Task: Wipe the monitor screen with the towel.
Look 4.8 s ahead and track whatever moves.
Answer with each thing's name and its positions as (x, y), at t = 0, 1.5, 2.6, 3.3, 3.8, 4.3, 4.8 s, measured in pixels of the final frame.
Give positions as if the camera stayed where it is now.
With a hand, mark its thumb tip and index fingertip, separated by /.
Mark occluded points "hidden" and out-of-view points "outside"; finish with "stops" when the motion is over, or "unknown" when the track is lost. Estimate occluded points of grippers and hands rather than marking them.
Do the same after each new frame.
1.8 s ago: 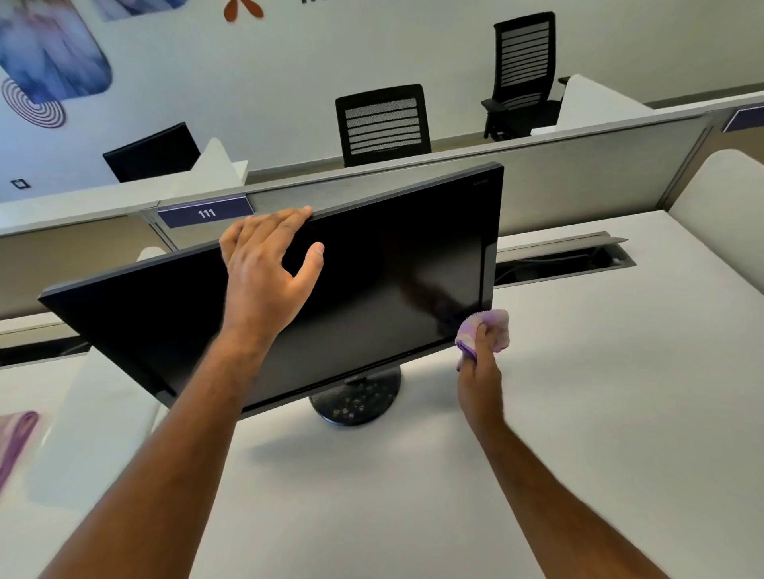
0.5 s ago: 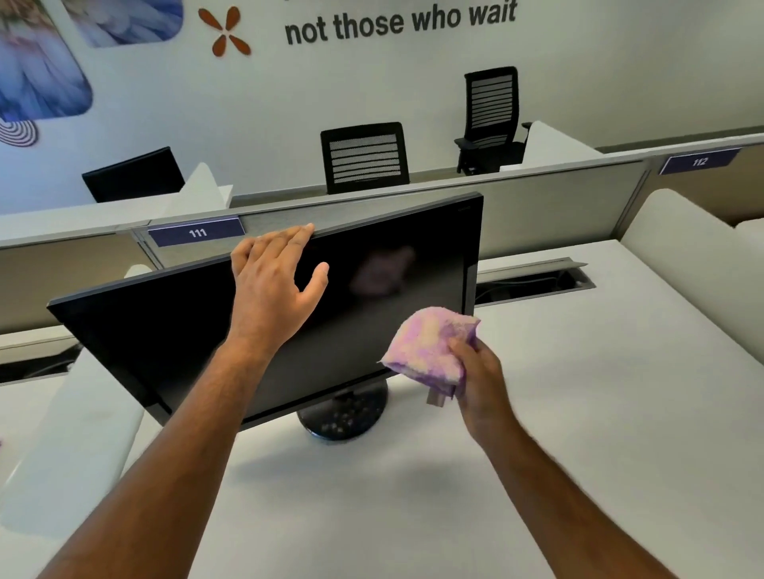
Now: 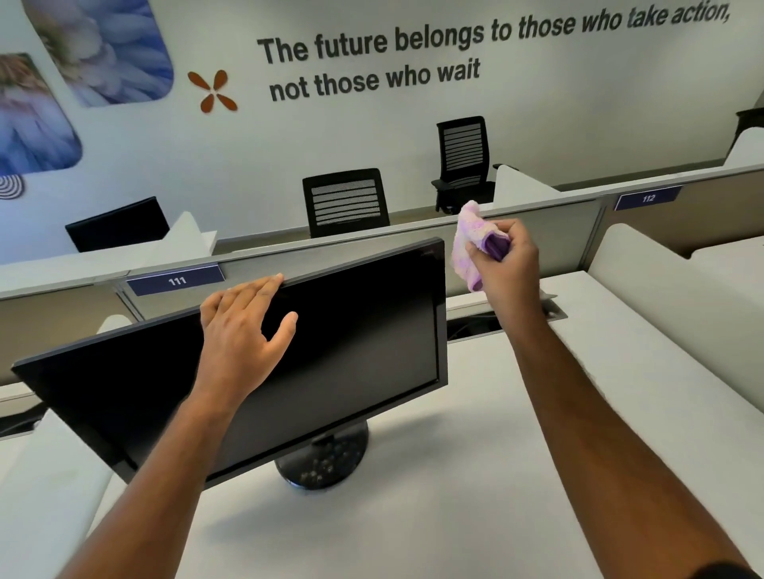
purple and cream patterned towel: (476, 245) (467, 388) (436, 241) (303, 277) (166, 315) outside outside
left hand: (289, 315)/(274, 278) (288, 309)/(276, 277) (295, 310)/(281, 278) (175, 346)/(150, 304) (71, 393)/(9, 339) (33, 421)/outside outside
right hand: (469, 245)/(480, 236) (473, 380)/(472, 370) (442, 259)/(434, 233) (288, 307)/(278, 284) (144, 348)/(140, 325) outside (23, 364)/(29, 321)

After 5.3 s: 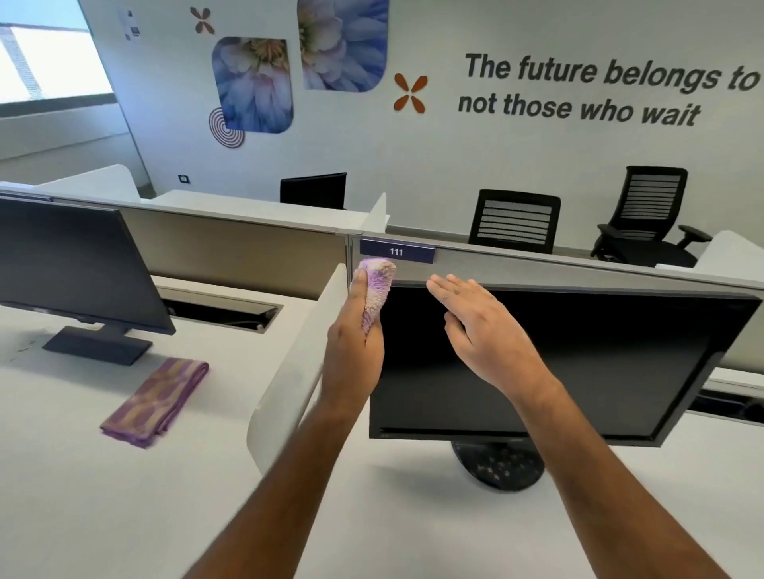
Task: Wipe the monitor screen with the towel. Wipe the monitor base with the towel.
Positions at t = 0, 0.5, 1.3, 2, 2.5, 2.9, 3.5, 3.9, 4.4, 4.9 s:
purple and cream patterned towel: (375, 289) (364, 370) (428, 478) (559, 517) (568, 468) (528, 468) (500, 465) (513, 464) (478, 464) (504, 465)
left hand: (376, 314)/(355, 276) (371, 388)/(364, 362) (433, 482)/(428, 472) (471, 507)/(450, 483) (436, 510)/(407, 471) stops
right hand: (450, 314)/(432, 279) (451, 314)/(432, 283) (496, 411)/(481, 398) (559, 509)/(562, 499) (563, 484)/(576, 469) (526, 482)/(528, 458) (505, 480)/(500, 453) (509, 473)/(511, 455) (487, 477)/(484, 450) (510, 480)/(503, 454)

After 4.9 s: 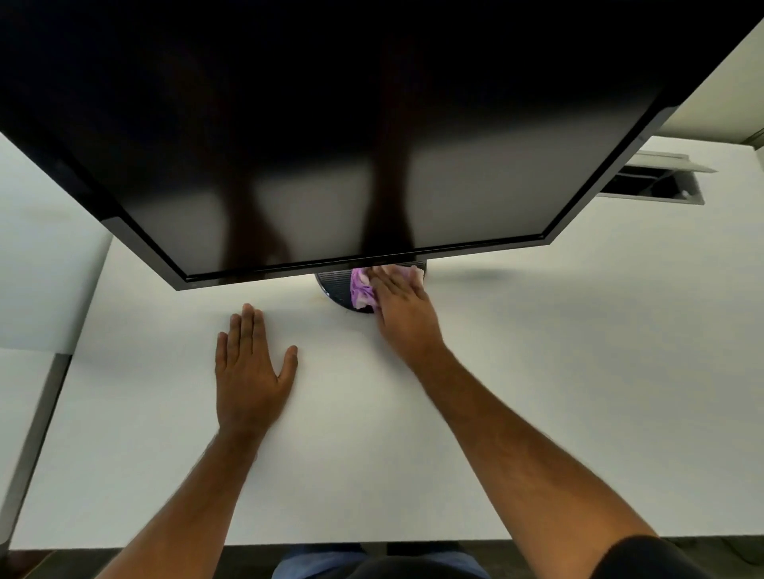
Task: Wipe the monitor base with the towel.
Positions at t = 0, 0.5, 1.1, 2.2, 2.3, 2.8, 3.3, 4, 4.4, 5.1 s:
purple and cream patterned towel: (375, 286) (386, 286) (404, 281) (404, 289) (407, 289) (396, 293) (380, 295) (364, 296) (348, 299) (386, 290)
right hand: (380, 302)/(376, 274) (392, 300)/(389, 271) (414, 295)/(410, 266) (406, 303)/(402, 277) (398, 306)/(397, 278) (394, 308)/(393, 280) (367, 312)/(366, 287) (366, 319)/(356, 292) (350, 320)/(341, 294) (378, 310)/(375, 279)

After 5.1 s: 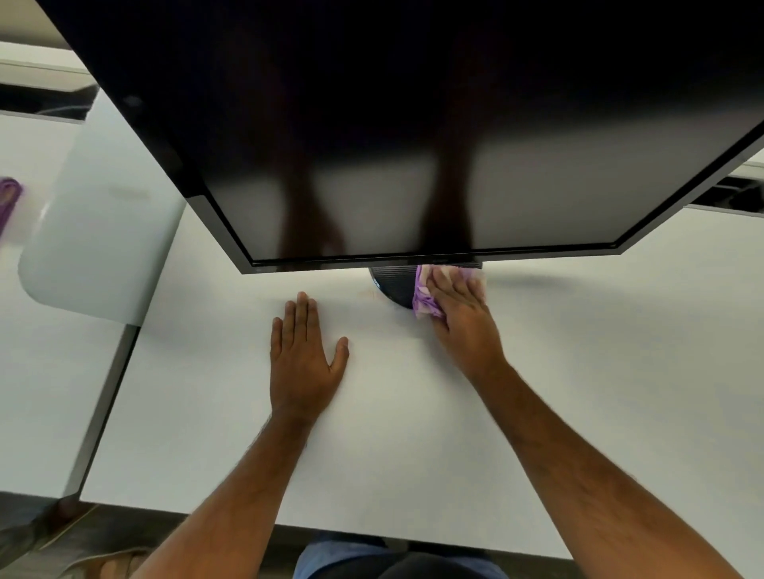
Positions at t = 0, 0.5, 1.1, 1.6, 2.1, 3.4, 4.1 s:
purple and cream patterned towel: (441, 289) (419, 294) (362, 290) (426, 295) (424, 290) (484, 279) (441, 307)
right hand: (431, 309)/(429, 277) (417, 312)/(415, 281) (351, 307)/(349, 274) (409, 317)/(406, 285) (422, 305)/(418, 275) (476, 293)/(474, 269) (444, 329)/(433, 296)

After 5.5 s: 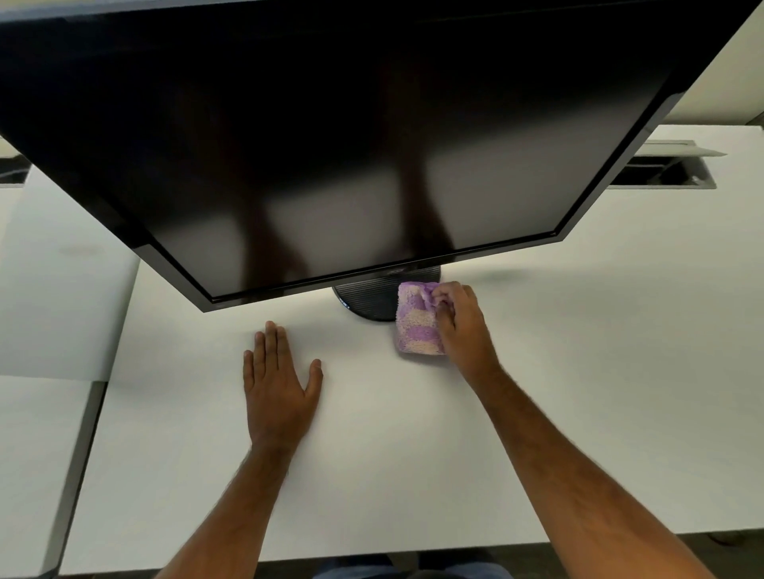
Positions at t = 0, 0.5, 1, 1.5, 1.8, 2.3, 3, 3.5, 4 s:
purple and cream patterned towel: (419, 318) (413, 311) (418, 306) (429, 298) (438, 295) (432, 292) (436, 311) (433, 307) (427, 313)
right hand: (440, 301)/(436, 294) (420, 312)/(416, 292) (401, 300)/(429, 286) (420, 291)/(438, 282) (436, 283)/(443, 267) (423, 283)/(427, 287) (431, 309)/(429, 290) (438, 303)/(437, 280) (433, 315)/(426, 289)

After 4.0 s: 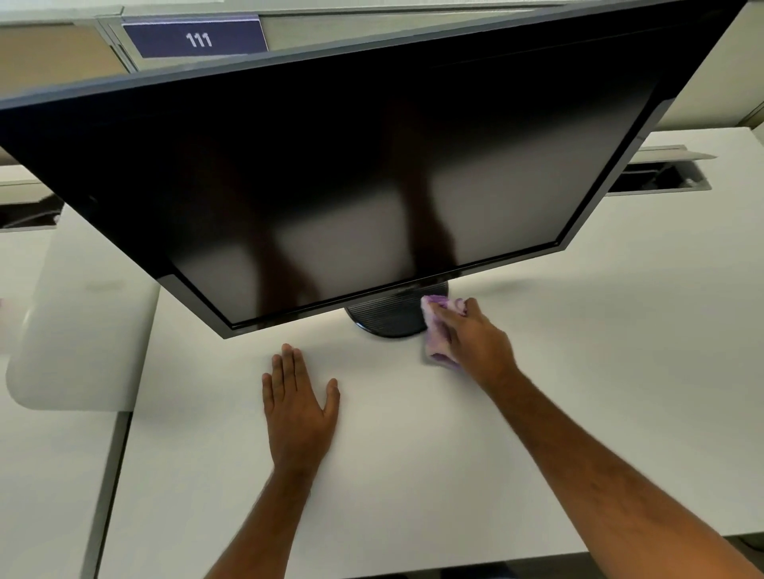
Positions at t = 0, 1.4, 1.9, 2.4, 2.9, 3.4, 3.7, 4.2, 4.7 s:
purple and cream patterned towel: (438, 327) (423, 331) (423, 327) (454, 320) (381, 332) (421, 320) (384, 328) (360, 333) (362, 332)
right hand: (443, 329)/(435, 304) (419, 332)/(408, 313) (423, 328)/(416, 309) (464, 309)/(458, 287) (384, 329)/(379, 304) (419, 317)/(412, 303) (390, 320)/(380, 302) (359, 331)/(354, 308) (363, 328)/(359, 305)

